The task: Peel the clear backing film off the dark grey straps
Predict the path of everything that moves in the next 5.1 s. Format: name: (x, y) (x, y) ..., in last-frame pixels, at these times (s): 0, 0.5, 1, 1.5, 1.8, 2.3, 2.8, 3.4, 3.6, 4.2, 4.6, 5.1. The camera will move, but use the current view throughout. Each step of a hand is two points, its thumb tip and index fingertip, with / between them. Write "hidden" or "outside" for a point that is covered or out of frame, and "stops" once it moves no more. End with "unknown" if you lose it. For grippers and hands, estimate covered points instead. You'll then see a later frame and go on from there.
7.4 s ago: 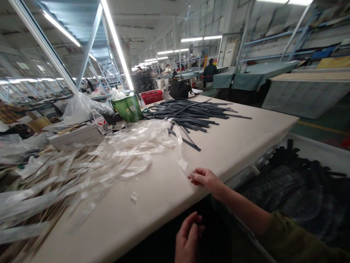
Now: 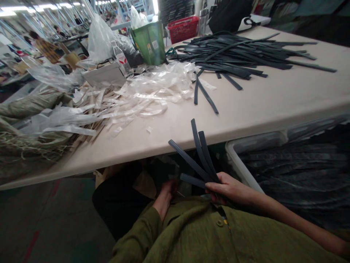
bunch of dark grey straps: (207, 169) (201, 168) (199, 173) (210, 170) (194, 169) (195, 170) (194, 165) (195, 163) (199, 162) (196, 162) (211, 150) (208, 153)
clear film strip: (175, 174) (174, 168) (178, 176) (171, 168) hidden hidden hidden hidden hidden hidden (187, 171) (192, 175)
dark grey strap: (194, 181) (193, 178) hidden hidden hidden hidden hidden hidden hidden hidden (189, 172) (193, 176)
left hand: (174, 175)/(174, 177) (174, 167)/(174, 168) (179, 170)/(177, 171) (180, 170)/(177, 172) (191, 174)/(188, 175) (192, 173)/(188, 174) (191, 173)/(188, 174) (187, 172)/(183, 173) (185, 170)/(181, 172) (189, 170)/(187, 173) (186, 168)/(185, 171) (177, 166)/(179, 165)
right hand: (204, 185)/(211, 196) (204, 182)/(210, 191) (207, 184)/(209, 187) (219, 184)/(226, 192) (207, 179)/(207, 183) (211, 179)/(207, 178) (203, 174)/(204, 178) (208, 173)/(208, 177) (213, 172)/(213, 176) (202, 172)/(205, 176) (203, 163)/(204, 162) (204, 171)/(207, 175)

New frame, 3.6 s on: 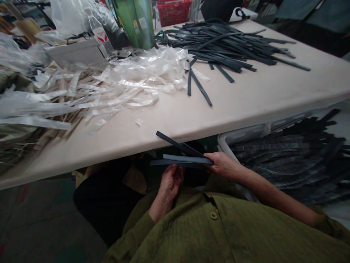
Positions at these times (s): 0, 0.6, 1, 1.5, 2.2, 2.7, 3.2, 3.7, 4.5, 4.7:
bunch of dark grey straps: (192, 156) (190, 156) (205, 143) (204, 146) (233, 133) (222, 135) (241, 132) (251, 131) (296, 131) outside
clear film strip: hidden hidden (180, 165) (185, 169) (200, 197) (210, 198) (207, 197) (213, 188) (236, 163) (253, 169)
dark grey strap: hidden hidden (183, 167) (187, 170) (203, 197) (213, 199) (213, 193) (216, 183) (238, 159) (256, 167)
left hand: (178, 164)/(174, 166) (183, 165)/(180, 167) (179, 162)/(178, 166) (170, 161)/(172, 159) (179, 172)/(179, 169) (197, 182)/(201, 180) (200, 181)/(201, 179) (203, 180)/(202, 178) (228, 171)/(225, 177) (229, 184)/(223, 186)
right hand: (207, 165)/(207, 169) (196, 166)/(199, 170) (198, 157)/(198, 156) (200, 166)/(202, 169) (222, 143)/(205, 146) (214, 147)/(199, 146) (233, 140)/(215, 143) (238, 138)/(224, 145) (264, 142)/(257, 146) (329, 149)/(313, 151)

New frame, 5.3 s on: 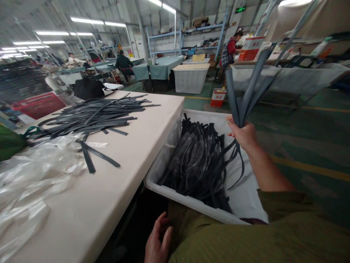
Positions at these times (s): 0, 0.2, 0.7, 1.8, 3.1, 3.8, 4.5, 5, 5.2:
bunch of dark grey straps: (241, 113) (237, 118) (154, 162) (144, 176) (93, 186) (99, 154) (83, 206) (85, 200) (82, 204)
clear film strip: hidden hidden hidden (22, 223) outside (33, 241) outside (96, 242) (93, 237)
dark grey strap: hidden hidden (135, 171) (123, 182) (59, 190) (66, 149) (37, 223) (36, 232) (26, 252)
left hand: (169, 224)/(165, 213) (169, 224)/(167, 215) (156, 210)/(155, 195) (30, 232)/(35, 229) (71, 227)/(69, 215) outside (85, 250)/(92, 250) outside/(80, 255) (97, 243)/(99, 233)
right hand: (225, 120)/(227, 119) (221, 123)/(217, 124) (148, 170)/(142, 182) (135, 189)/(141, 198) (75, 200)/(83, 200) (82, 156)/(81, 157) (74, 223)/(72, 234) (69, 229)/(79, 230) (67, 236)/(76, 236)

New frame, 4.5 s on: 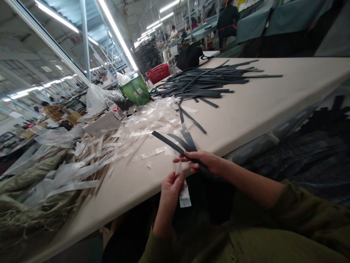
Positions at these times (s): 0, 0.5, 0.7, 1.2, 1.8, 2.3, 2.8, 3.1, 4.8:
bunch of dark grey straps: (189, 148) (191, 144) (190, 146) (189, 137) (221, 145) (271, 183) (264, 181) (261, 190) hidden
clear film strip: (182, 183) (193, 174) (191, 170) (196, 179) (178, 164) (178, 165) (182, 169) (184, 171) (211, 172)
dark grey strap: (168, 142) (168, 147) (165, 153) (166, 143) (192, 149) (237, 202) (230, 197) (238, 202) (250, 208)
left hand: (184, 173)/(183, 177) (186, 186)/(178, 173) (192, 176)/(191, 171) (207, 196)/(207, 191) (201, 184)/(201, 188) (198, 179)/(200, 182) (213, 186)/(212, 188) (216, 187)/(216, 188) (293, 235)/(286, 224)
right hand: (183, 154)/(181, 160) (183, 156)/(183, 160) (182, 159)/(182, 162) (181, 150)/(182, 152) (208, 156)/(207, 163) (267, 213)/(277, 229) (253, 205)/(260, 222) (266, 221)/(274, 232) unknown

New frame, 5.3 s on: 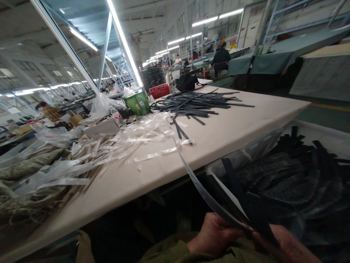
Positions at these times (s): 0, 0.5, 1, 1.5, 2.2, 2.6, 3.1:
bunch of dark grey straps: hidden (251, 204) (265, 185) (276, 207) (296, 166) (316, 170) hidden
clear film strip: (194, 179) (191, 175) (199, 174) (205, 182) (227, 224) (259, 206) outside
dark grey strap: (218, 207) (216, 201) (219, 200) (208, 188) (232, 221) (261, 203) outside
left hand: (252, 235)/(253, 229) (243, 222)/(243, 219) (221, 195)/(220, 186) (188, 143)/(191, 145) (234, 200)/(238, 203) (254, 220)/(255, 225) (248, 225)/(249, 214)

